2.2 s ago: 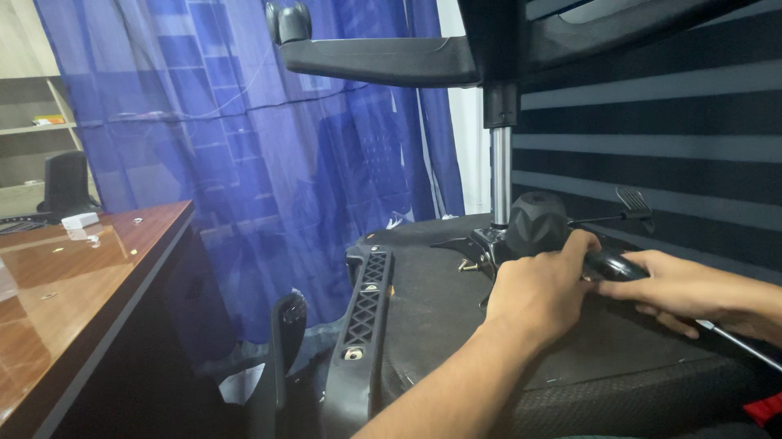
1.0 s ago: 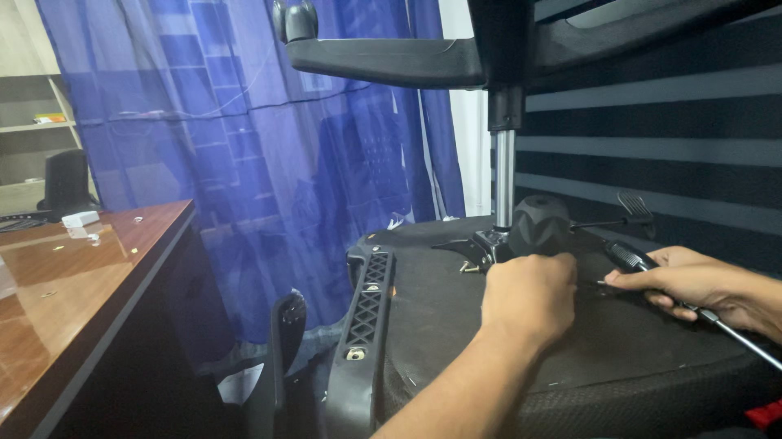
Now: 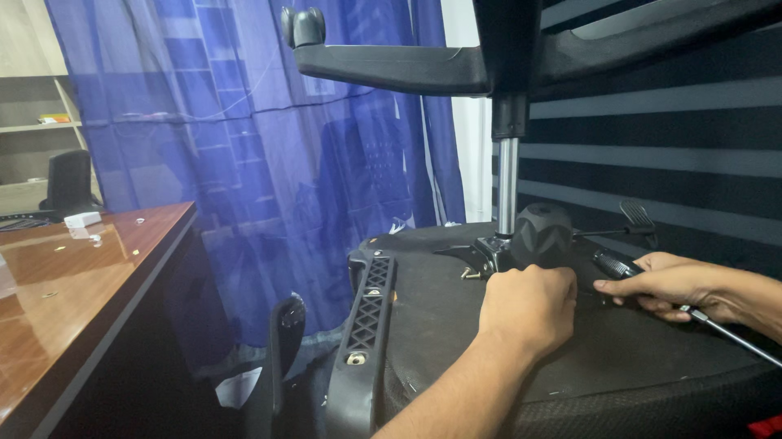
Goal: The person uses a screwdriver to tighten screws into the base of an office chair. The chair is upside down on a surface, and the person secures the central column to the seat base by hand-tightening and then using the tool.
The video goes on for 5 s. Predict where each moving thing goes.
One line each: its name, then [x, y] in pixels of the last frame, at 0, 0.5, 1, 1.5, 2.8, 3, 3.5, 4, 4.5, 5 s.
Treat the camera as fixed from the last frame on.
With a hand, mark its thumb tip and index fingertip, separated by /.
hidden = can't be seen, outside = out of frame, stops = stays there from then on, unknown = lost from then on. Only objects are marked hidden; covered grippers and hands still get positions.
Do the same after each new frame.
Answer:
black-handled screwdriver: [678, 302] [680, 309] [689, 314] [710, 245] [664, 208] [663, 208] [665, 204] [650, 203] [659, 203] [663, 202]
left hand: [565, 300]/[564, 305] [591, 310]/[591, 300] [642, 335]/[597, 290] [635, 329]/[601, 292] stops
right hand: [600, 287]/[628, 304] [604, 289]/[627, 304] [611, 273]/[627, 305] [694, 200]/[691, 206] [652, 188]/[692, 168] [650, 188]/[688, 170] [650, 185]/[696, 157] [629, 191]/[699, 110] [645, 179]/[697, 121] [654, 178]/[701, 121]

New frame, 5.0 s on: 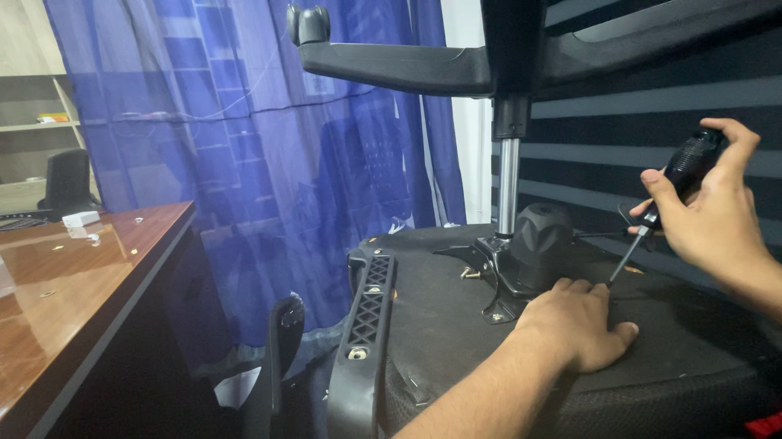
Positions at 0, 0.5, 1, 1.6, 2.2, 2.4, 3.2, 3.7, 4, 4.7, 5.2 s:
black-handled screwdriver: [662, 204] [646, 201] [633, 201] [632, 202] [636, 203] [644, 204] [647, 207] [651, 210] [652, 212] [756, 198] [721, 300]
left hand: [636, 330]/[597, 297] [639, 330]/[598, 298] [637, 328]/[599, 296] [635, 327]/[600, 291] [637, 327]/[603, 288] [637, 329]/[606, 291] [637, 329]/[605, 291] [627, 322]/[600, 308] [621, 314]/[612, 298] [599, 297]/[607, 283] [583, 285]/[585, 283]
right hand: [654, 180]/[701, 124] [645, 187]/[686, 115] [641, 163]/[653, 120] [618, 169]/[643, 136] [640, 161]/[642, 134] [638, 167]/[657, 135] [643, 176]/[653, 134] [637, 175]/[682, 139] [634, 177]/[672, 137] [688, 153]/[704, 121] [613, 284]/[614, 270]

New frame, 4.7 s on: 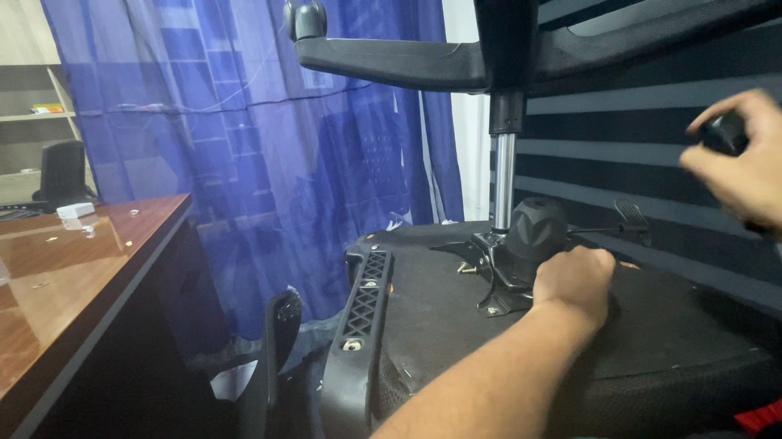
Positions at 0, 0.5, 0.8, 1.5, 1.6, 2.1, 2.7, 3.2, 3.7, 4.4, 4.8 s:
black-handled screwdriver: [748, 195] [711, 296] [697, 303] [622, 274] [623, 275] [620, 269] [620, 275] [625, 277] [629, 269] stops
left hand: [592, 292]/[600, 278] [576, 281]/[578, 279] [591, 274]/[595, 276] [601, 297]/[588, 263] [601, 296]/[589, 263] [602, 296]/[590, 267] [600, 296]/[589, 266] [600, 291]/[589, 264] [601, 289]/[591, 265] [602, 293]/[593, 269] [603, 292]/[593, 271]
right hand: [681, 150]/[698, 118] [605, 279]/[606, 266] [587, 289]/[595, 275] [601, 297]/[607, 290] [600, 294]/[603, 286] [607, 288]/[615, 288] [605, 290]/[607, 270] [609, 295]/[615, 280] [599, 289]/[604, 279] [604, 293]/[609, 273] [611, 291]/[612, 279]

